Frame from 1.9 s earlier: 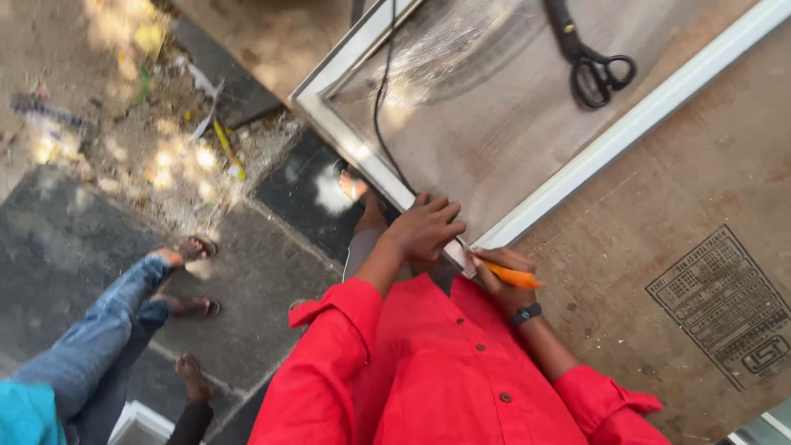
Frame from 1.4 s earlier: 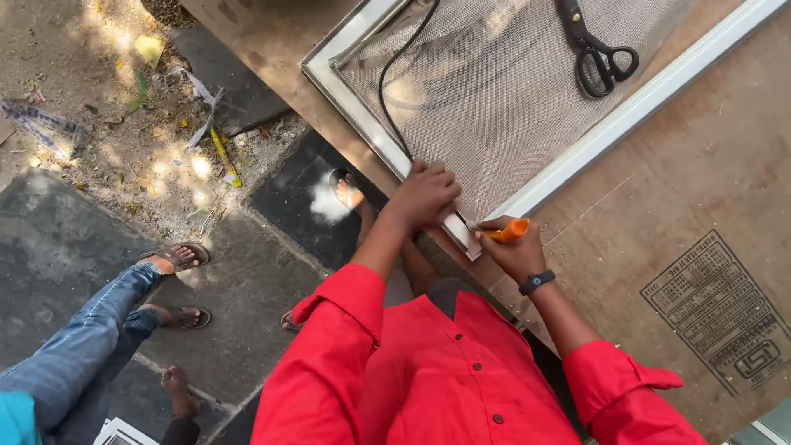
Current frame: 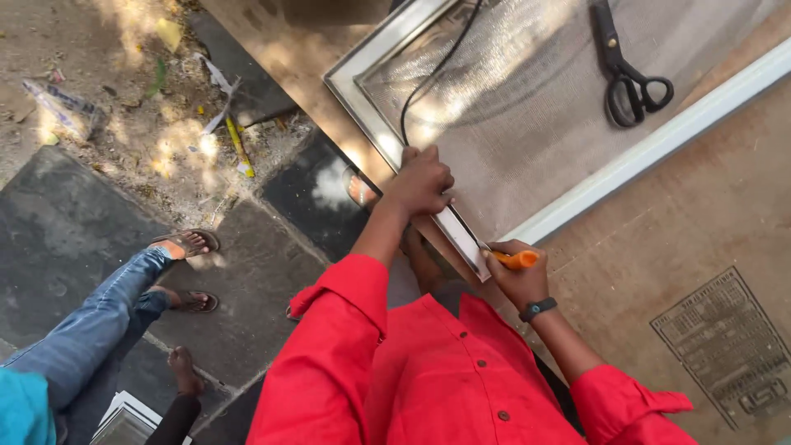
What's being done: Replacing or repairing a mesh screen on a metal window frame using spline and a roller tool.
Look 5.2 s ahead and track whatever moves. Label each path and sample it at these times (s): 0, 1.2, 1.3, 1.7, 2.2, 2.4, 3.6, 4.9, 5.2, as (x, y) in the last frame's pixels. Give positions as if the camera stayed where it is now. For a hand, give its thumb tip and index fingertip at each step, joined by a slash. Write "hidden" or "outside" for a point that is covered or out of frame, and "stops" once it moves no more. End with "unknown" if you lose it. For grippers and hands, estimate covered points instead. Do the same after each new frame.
orange spline roller: (517, 260) (494, 234) (489, 229) (495, 253) (498, 256) (505, 255) (490, 239) (462, 212) (459, 206)
black rubber spline cord: (407, 105) (411, 111) (397, 97) (332, 55) (332, 46) (335, 49) (337, 42) (345, 43) (342, 46)
white metal window frame: (544, 80) (545, 82) (540, 72) (557, 76) (563, 82) (565, 84) (560, 83) (566, 64) (563, 64)
grey mesh screen sheet: (538, 87) (538, 87) (538, 87) (540, 89) (549, 94) (552, 96) (545, 90) (544, 77) (542, 78)
left hand: (451, 204)/(442, 196) (449, 206)/(447, 198) (446, 200)/(433, 187) (399, 137)/(374, 119) (397, 120)/(371, 103) (388, 118)/(364, 99) (385, 102)/(363, 91) (381, 110)/(370, 102) (380, 106)/(369, 103)
right hand: (489, 252)/(488, 246) (466, 227)/(469, 220) (461, 221)/(464, 216) (473, 243)/(474, 235) (475, 244)/(476, 236) (478, 246)/(480, 239) (463, 225)/(466, 221) (437, 202)/(439, 195) (428, 194)/(433, 188)

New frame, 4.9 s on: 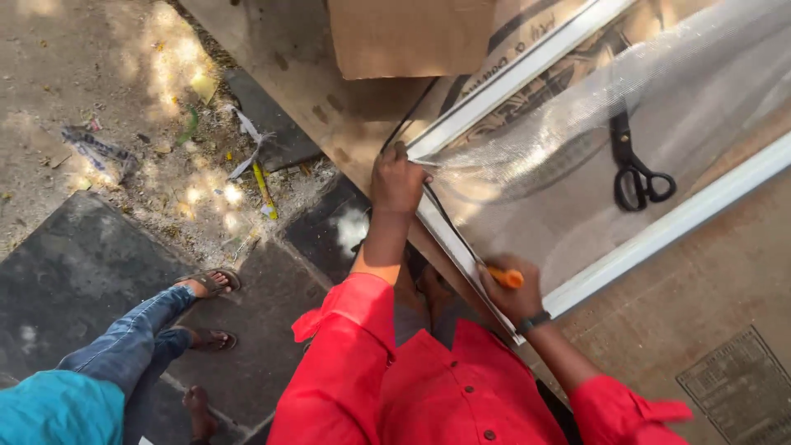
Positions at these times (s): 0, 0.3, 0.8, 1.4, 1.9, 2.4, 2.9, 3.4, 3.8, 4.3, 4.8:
orange spline roller: (506, 277) (500, 269) (485, 249) (447, 208) (432, 185) (445, 201) (460, 211) (463, 205) (431, 190) (439, 200) (423, 192)
black rubber spline cord: (402, 122) (398, 124) (397, 121) (403, 124) (395, 107) (388, 145) (445, 160) (465, 153) (455, 145) (457, 136) (449, 125)
white metal window frame: (599, 142) (595, 141) (587, 142) (587, 142) (582, 145) (587, 145) (587, 145) (587, 145) (587, 145) (587, 145) (586, 152)
grey mesh screen sheet: (587, 161) (584, 160) (578, 168) (586, 177) (580, 172) (582, 165) stops
left hand: (429, 178)/(418, 171) (427, 174)/(416, 171) (424, 174)/(408, 170) (411, 174)/(410, 175) (411, 159)/(407, 156) (400, 195)/(371, 175) (421, 229)/(412, 218) (402, 177)/(408, 172) (405, 166)/(401, 166) (405, 158)/(399, 159) (403, 163)/(403, 155)
right hand: (482, 267)/(483, 259) (474, 260)/(477, 253) (466, 247)/(469, 240) (445, 232)/(445, 226) (426, 198)/(430, 198) (427, 211)/(428, 201) (432, 218)/(433, 209) (434, 218)/(435, 208) (420, 210)/(422, 202) (425, 204)/(426, 194) (414, 190)/(416, 182)

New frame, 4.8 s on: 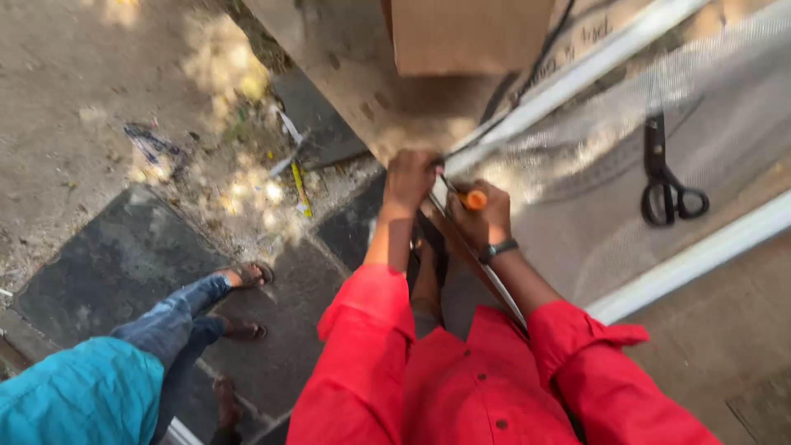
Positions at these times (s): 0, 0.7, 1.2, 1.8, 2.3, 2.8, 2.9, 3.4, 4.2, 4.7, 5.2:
orange spline roller: (472, 199) (632, 368) (703, 442) stops
black scissors: (660, 176) (660, 176) (660, 176) (609, 190) (591, 208) (588, 228) (584, 269) (515, 289) (510, 284) (507, 275) (579, 314)
black rubber spline cord: (488, 129) (484, 131) (495, 149) (511, 131) (519, 132) (524, 135) (532, 140) (541, 149) (543, 144) (543, 144) (558, 142)
white metal window frame: (630, 161) (677, 164) (708, 153) (677, 146) (705, 143) stops
left hand: (440, 165)/(440, 158) (448, 174)/(446, 159) (478, 227)/(475, 207) (463, 228)/(488, 192) (450, 216)/(475, 200) (462, 210)/(462, 214) (460, 207)/(456, 214) (461, 213)/(456, 214) (448, 212)/(457, 209) (454, 211)/(456, 212) (467, 209)/(464, 206)
right hand: (450, 193)/(452, 185) (593, 355)/(597, 347) (676, 283)/(673, 269) (609, 222)/(611, 206) (589, 239)/(591, 227) (583, 246)/(569, 247) (574, 304)/(562, 290) (515, 327)/(546, 328) (524, 317)/(533, 315) (509, 307)/(530, 303) (548, 340)/(575, 340)

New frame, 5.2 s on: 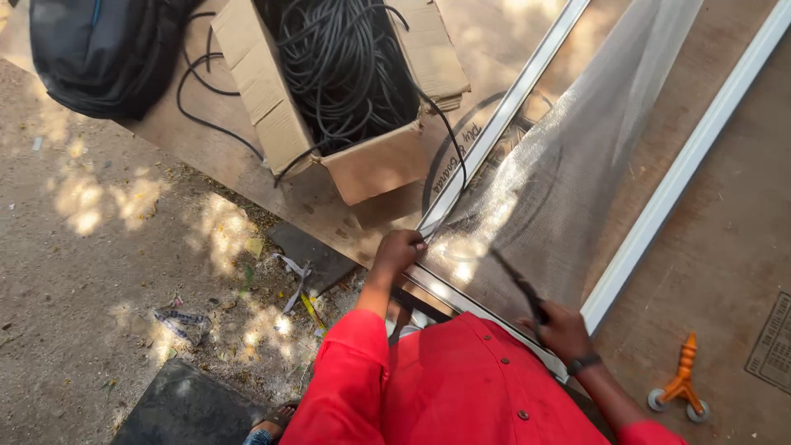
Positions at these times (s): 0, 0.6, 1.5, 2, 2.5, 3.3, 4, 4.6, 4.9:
orange spline roller: (684, 378) (684, 378) (550, 249) (430, 234) (418, 243) (425, 254) (568, 292) (668, 300) (668, 300)
black scissors: (525, 290) (726, 342) (724, 325) (724, 325) (724, 325) (724, 325) (724, 325) (733, 348) (721, 355)
black rubber spline cord: (463, 179) (432, 178) (435, 171) (448, 173) (449, 170) (446, 171) (437, 175) (498, 156) (494, 195)
left hand: (422, 244)/(421, 243) (439, 250)/(418, 235) (414, 230)/(407, 228) (401, 229)/(396, 228) (397, 229)/(397, 229) (392, 228)/(390, 229) (400, 236)/(381, 227) (535, 248)/(558, 220) (585, 269)/(582, 271)
right hand: (518, 321)/(540, 315) (698, 352)/(718, 359) (521, 266)/(515, 258) (420, 253)/(423, 243) (409, 255)/(410, 250) (410, 258)/(410, 250) (534, 288)/(542, 285) (698, 366)/(713, 373) (686, 362)/(704, 371)

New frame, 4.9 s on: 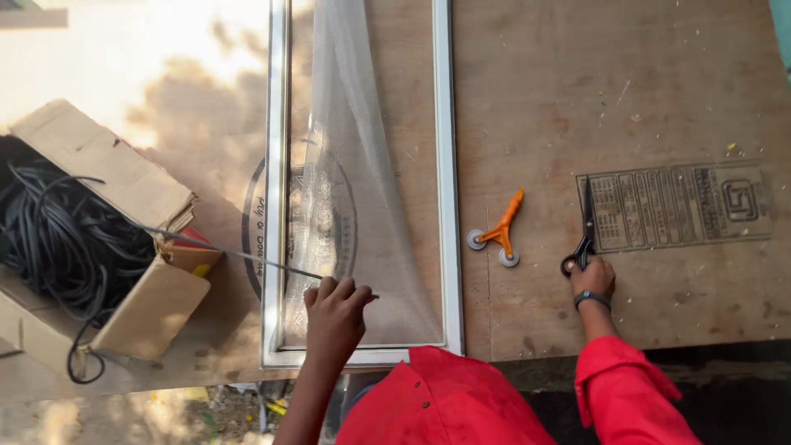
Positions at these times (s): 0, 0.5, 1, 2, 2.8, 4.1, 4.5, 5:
orange spline roller: (503, 229) (503, 229) (503, 229) (503, 229) (503, 229) (582, 332) (593, 364) (597, 414)
black scissors: (586, 241) (495, 286) (367, 319) (375, 331) (593, 296) (602, 292) stops
black rubber spline cord: (284, 267) (280, 276) (246, 290) (236, 300) (289, 268) stops
left hand: (366, 302)/(365, 304) (357, 281)/(370, 265) (325, 279)/(332, 278) (320, 288)/(325, 286) (374, 207)/(372, 204) (367, 199)/(369, 195) (381, 224)/(379, 221) (485, 336)/(484, 333)
right hand: (568, 262)/(586, 260) (496, 325)/(490, 326) (384, 357)/(376, 363) (371, 377)/(384, 382) (558, 315)/(579, 323) (579, 335)/(573, 338) (596, 361)/(586, 362) (591, 406)/(589, 404)

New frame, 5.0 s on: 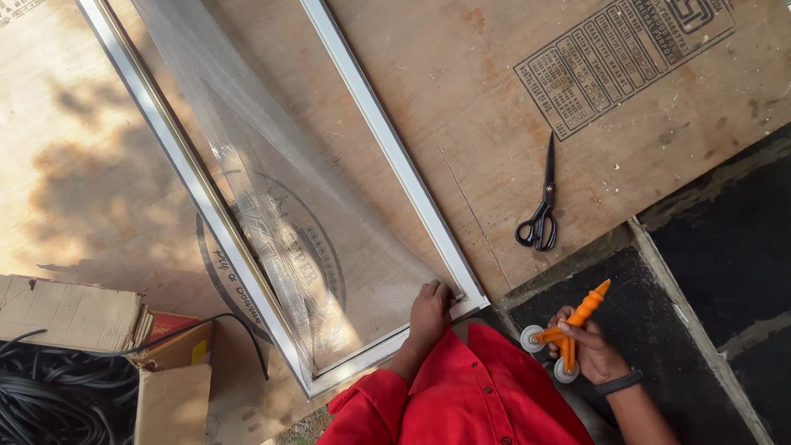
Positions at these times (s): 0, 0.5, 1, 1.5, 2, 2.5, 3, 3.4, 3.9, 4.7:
orange spline roller: (571, 328) (579, 356) (494, 276) (463, 255) (461, 270) (457, 275) (470, 249) (471, 260) (461, 250) (453, 264)
left hand: (450, 299)/(448, 297) (451, 302)/(452, 298) (461, 338)/(455, 310) (461, 319)/(452, 296) (452, 310)/(439, 297) (447, 304)/(430, 295) (449, 302)/(438, 297) (416, 308)/(419, 291) (462, 285)/(463, 295) (442, 291)/(458, 303)
right hand: (563, 324)/(562, 321) (564, 358)/(569, 352) (471, 310)/(470, 298) (463, 294)/(460, 284) (464, 298)/(467, 284) (444, 305)/(438, 300) (464, 294)/(455, 286) (464, 302)/(459, 293) (470, 283)/(463, 273) (462, 299)/(456, 289)

